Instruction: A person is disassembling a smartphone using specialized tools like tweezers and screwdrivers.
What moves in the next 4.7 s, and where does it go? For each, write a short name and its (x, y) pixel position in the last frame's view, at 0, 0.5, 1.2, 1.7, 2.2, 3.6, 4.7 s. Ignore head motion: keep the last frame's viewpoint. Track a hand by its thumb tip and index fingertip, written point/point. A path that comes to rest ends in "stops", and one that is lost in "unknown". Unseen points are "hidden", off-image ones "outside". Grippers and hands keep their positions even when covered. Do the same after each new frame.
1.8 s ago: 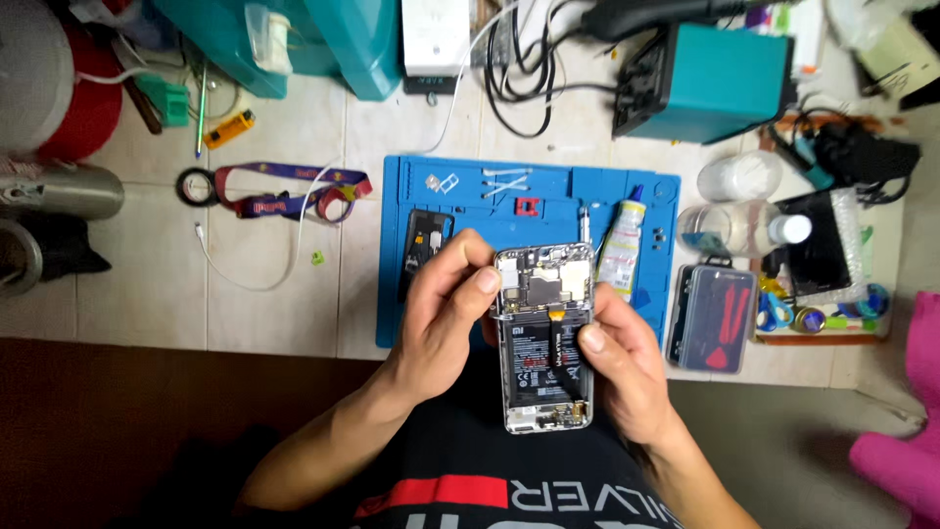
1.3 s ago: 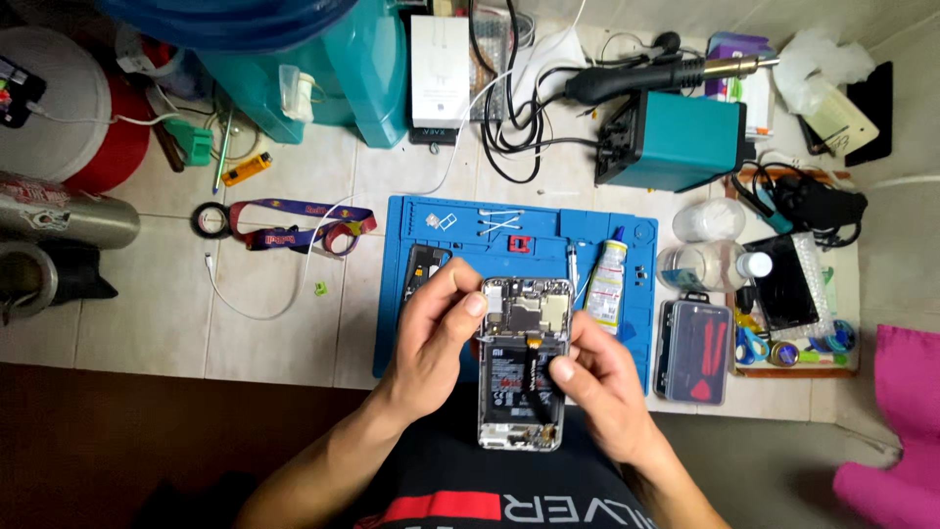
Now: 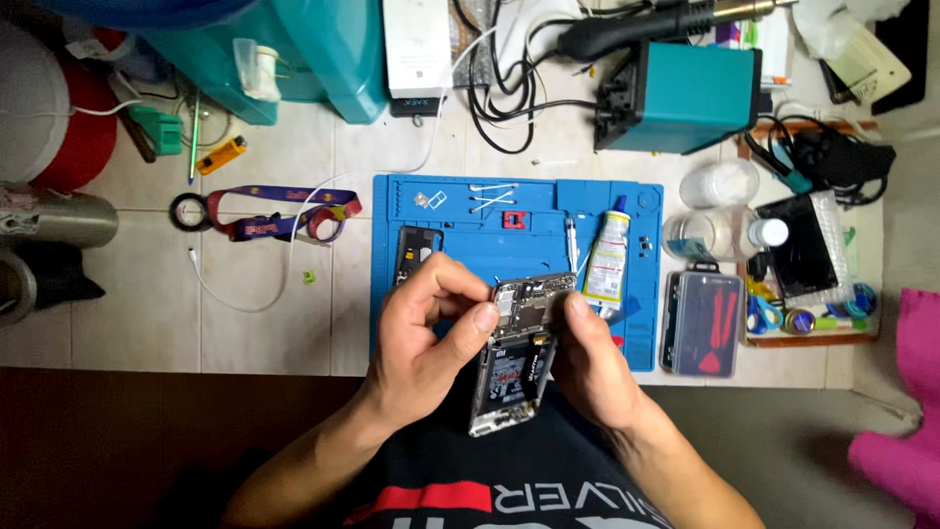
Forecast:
opened smartphone: (519, 350) (519, 352) (519, 369) (509, 367) (523, 377) (539, 371) (474, 299)
left hand: (489, 307)/(484, 299) (494, 323)/(490, 310) (473, 307)/(473, 309) (472, 279)/(472, 310) (483, 277)/(483, 310) (489, 335)/(540, 252) (484, 332)/(471, 257)
right hand: (571, 297)/(508, 301) (552, 301)/(494, 316) (534, 318)/(490, 341) (525, 314)/(501, 345) (528, 308)/(505, 337) (542, 312)/(532, 327) (482, 307)/(489, 283)

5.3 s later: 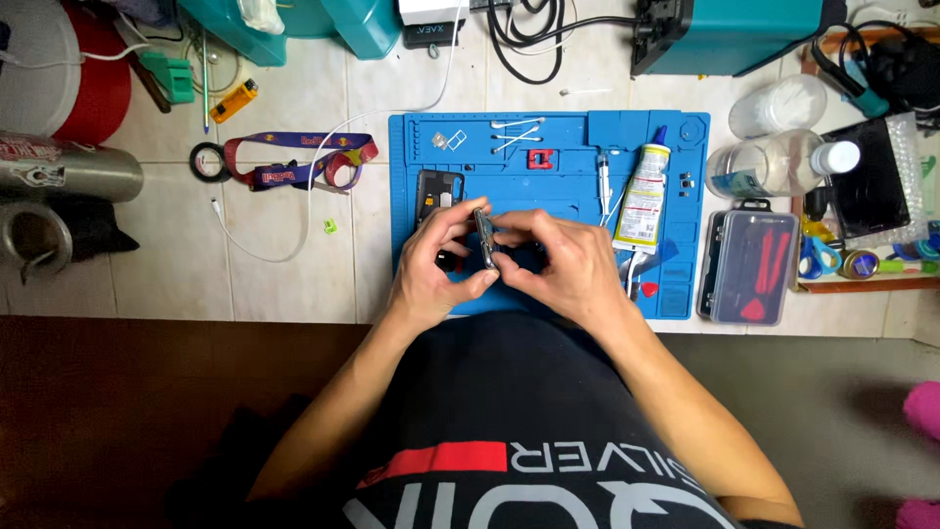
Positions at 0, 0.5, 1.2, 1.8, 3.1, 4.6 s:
opened smartphone: (483, 242) (481, 243) (484, 240) (482, 241) (500, 253) (514, 296)
left hand: (499, 279)/(482, 202) (494, 278)/(480, 202) (494, 276)/(482, 201) (494, 279)/(482, 200) (472, 265)/(489, 181) (494, 258)/(565, 200)
right hand: (500, 255)/(502, 223) (490, 254)/(493, 231) (492, 251)/(497, 235) (492, 250)/(495, 233) (508, 256)/(520, 221) (513, 295)/(529, 294)

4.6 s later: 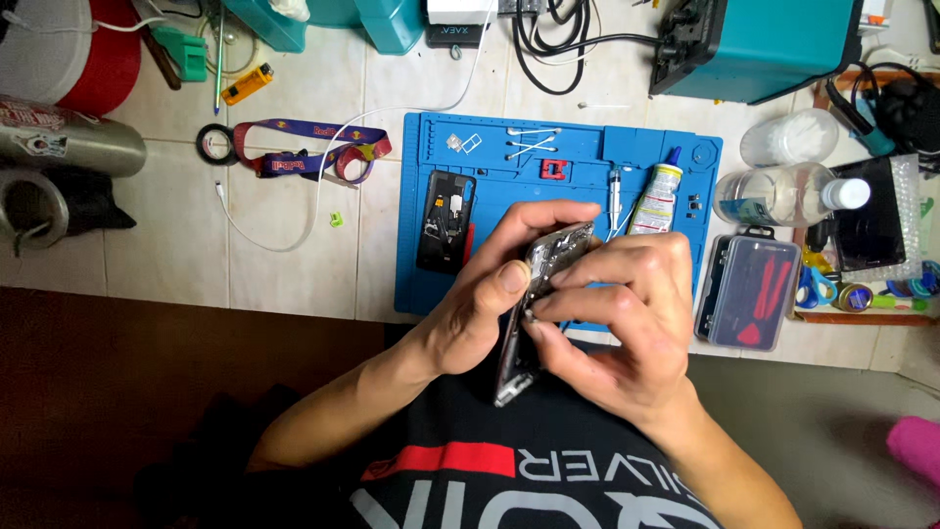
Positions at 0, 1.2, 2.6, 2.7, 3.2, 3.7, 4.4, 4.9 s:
opened smartphone: (532, 309) (534, 324) (488, 261) (484, 257) (470, 244) (467, 245) (498, 287) (516, 287)
left hand: (520, 270)/(588, 215) (504, 241)/(609, 237) (453, 208)/(518, 181) (448, 201)/(512, 177) (435, 171)/(501, 172) (421, 179)/(484, 171) (444, 240)/(500, 220) (468, 238)/(520, 225)
right hand: (529, 307)/(546, 307) (532, 354)/(525, 318) (671, 238)/(657, 231) (637, 238)/(634, 235) (658, 289)/(686, 268) (637, 274)/(643, 259) (596, 268)/(600, 254) (698, 261)/(695, 241)

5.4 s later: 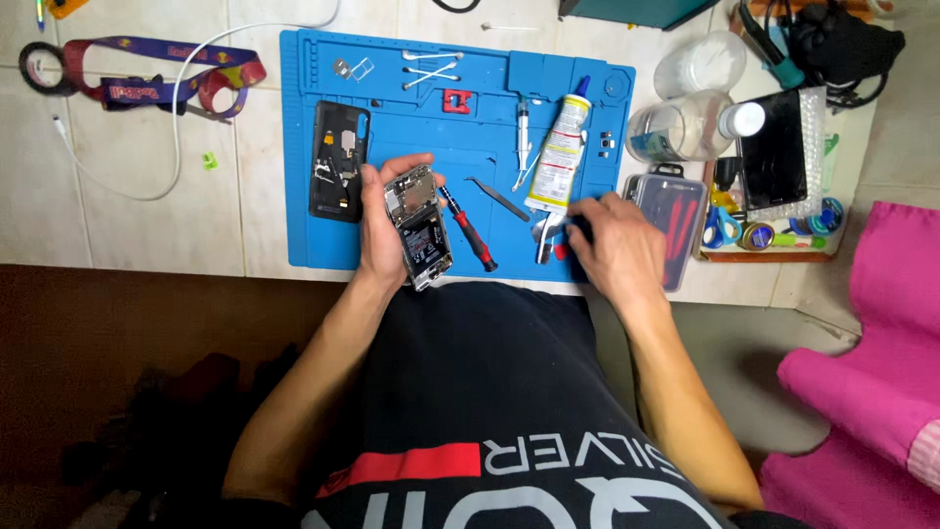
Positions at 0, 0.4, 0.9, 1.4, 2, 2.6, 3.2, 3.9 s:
opened smartphone: (419, 226) (430, 228) (436, 230) (425, 233) (437, 225) (426, 252) (420, 227) (441, 226)
glue tube with blue cap: (560, 150) (555, 152) (552, 152) (552, 153) (549, 151) (538, 149) (535, 153) (533, 145)
white and purple toothbrush: (545, 235) (553, 196) (551, 194) (531, 207) (537, 216) (539, 227) (545, 220) hidden
left hand: (362, 169)/(426, 158) (376, 165)/(440, 157) (380, 169)/(446, 160) (357, 171)/(436, 157) (372, 155)/(449, 145) (320, 161)/(451, 138) (273, 196)/(388, 103) (315, 228)/(392, 114)
right hand: (572, 232)/(570, 215) (575, 228)/(569, 187) (578, 201)/(581, 172) (582, 164)/(591, 146) (560, 172)/(572, 150) (552, 171)/(568, 164) (553, 188)/(567, 191) (560, 190)/(565, 200)

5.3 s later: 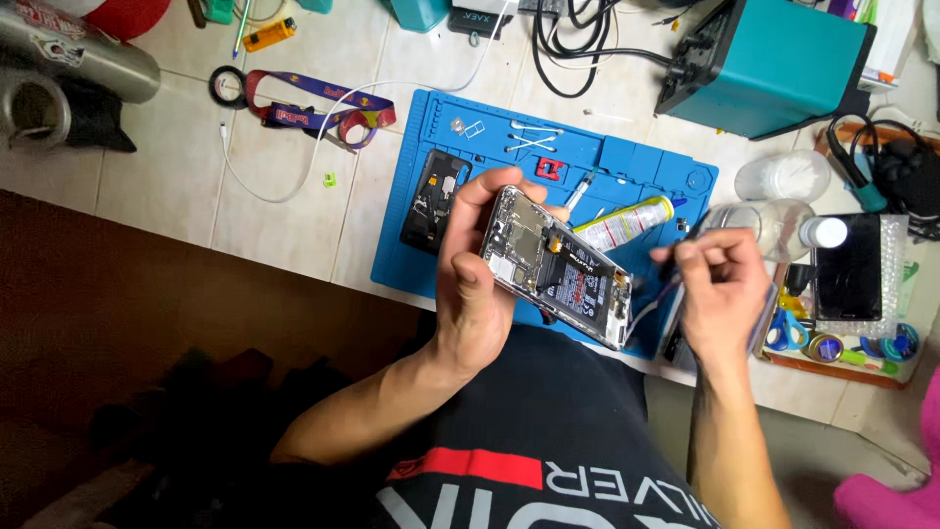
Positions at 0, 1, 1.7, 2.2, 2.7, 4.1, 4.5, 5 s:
opened smartphone: (557, 267) (564, 261) (555, 254) (549, 251) (545, 247) (546, 248) (548, 254) (554, 270)
curved dark tweezers: (668, 264) (581, 302) (574, 314) (563, 313) (559, 317) (549, 324) (546, 333) (563, 235)
white and purple toothbrush: (660, 295) (686, 268) stops
left hand: (461, 275)/(515, 178) (499, 289)/(512, 180) (505, 312)/(499, 194) (510, 326)/(491, 200) (524, 333)/(488, 208) (512, 330)/(484, 208) (506, 336)/(489, 211) (548, 211)/(584, 175)
right hand: (685, 242)/(697, 252) (599, 318)/(599, 295) (583, 331)/(590, 311) (583, 334)/(580, 315) (571, 334)/(563, 326) (564, 343)/(561, 327) (559, 350)/(557, 336) (568, 252)/(569, 250)

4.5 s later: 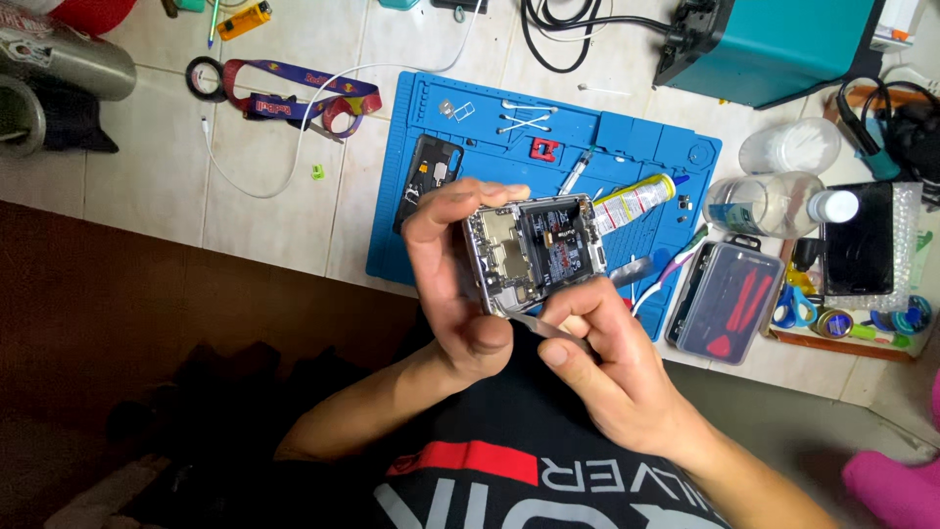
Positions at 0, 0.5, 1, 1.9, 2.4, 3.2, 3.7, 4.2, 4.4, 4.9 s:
opened smartphone: (535, 250) (550, 261) (544, 246) (526, 252) (567, 250) (572, 270) (578, 303) (601, 305) (605, 301) (601, 307)
curved dark tweezers: (542, 326) (559, 223) (560, 210) (565, 246) (672, 239) (719, 262) (736, 275) (723, 250) (701, 261) (676, 260)
left hand: (492, 339)/(472, 206) (540, 201)/(578, 159) (521, 170)/(551, 164) (505, 127)/(536, 144) (479, 141)/(576, 144) (465, 223)/(647, 195) (475, 249)/(658, 254) (528, 285)/(661, 235) (541, 296)/(652, 234) (541, 279)/(656, 245)
right hand: (554, 345)/(553, 330) (564, 240)/(566, 238) (561, 226)/(550, 217) (589, 247)/(564, 244) (667, 258)/(631, 247) (749, 264)/(687, 269) (756, 295)/(713, 279) (735, 270)/(713, 234) (707, 269)/(713, 250) (662, 264)/(688, 248)

